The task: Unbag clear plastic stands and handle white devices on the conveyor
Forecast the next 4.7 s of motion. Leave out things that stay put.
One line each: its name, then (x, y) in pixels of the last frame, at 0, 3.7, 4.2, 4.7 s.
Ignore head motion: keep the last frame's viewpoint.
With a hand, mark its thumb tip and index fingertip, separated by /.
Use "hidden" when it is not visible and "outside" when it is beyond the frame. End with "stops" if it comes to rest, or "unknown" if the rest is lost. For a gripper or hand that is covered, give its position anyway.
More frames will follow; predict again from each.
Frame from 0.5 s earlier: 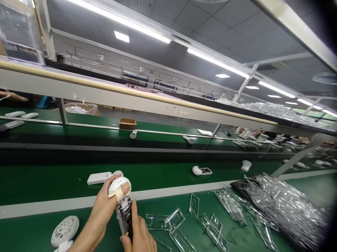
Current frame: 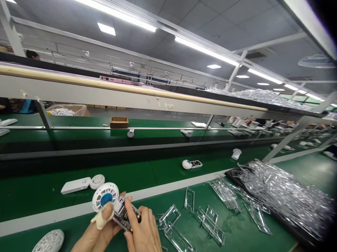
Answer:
white handheld fan with exposed circuit board: (116, 208) (116, 214) (98, 168) (91, 171)
white handheld fan with exposed circuit board: (192, 165) (192, 165) (192, 165) (137, 170)
clear plastic stand: (161, 223) (161, 223) (149, 220) (145, 198)
left hand: (111, 197)/(121, 191) (124, 202)/(120, 200) (105, 163)/(93, 162) (133, 168)/(126, 166)
right hand: (132, 235)/(125, 198) (147, 193)/(133, 207) (152, 219)/(146, 218) (147, 196)/(149, 188)

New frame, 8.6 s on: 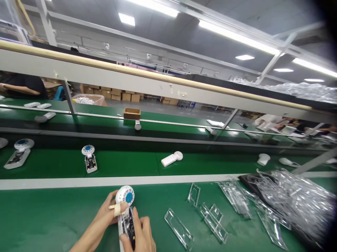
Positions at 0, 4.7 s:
left hand: (128, 199)/(122, 192) (191, 187)/(183, 184)
right hand: (123, 234)/(133, 209) (214, 238)/(216, 214)

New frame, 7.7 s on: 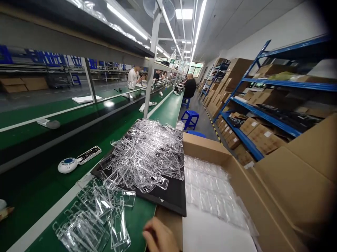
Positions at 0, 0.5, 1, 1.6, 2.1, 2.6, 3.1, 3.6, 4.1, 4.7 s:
white handheld fan with exposed circuit board: (79, 160) (79, 160) (79, 160) (79, 160) (79, 160) (79, 160) outside outside outside outside
clear plastic stand: hidden hidden hidden hidden hidden (91, 205) (72, 218) outside outside outside
right hand: (146, 233)/(145, 234) (130, 212)/(123, 212) outside unknown

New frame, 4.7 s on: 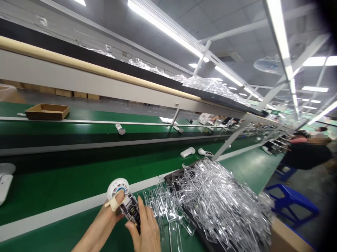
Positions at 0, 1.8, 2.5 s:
left hand: (122, 188)/(126, 188) outside outside
right hand: (129, 221)/(139, 197) outside outside

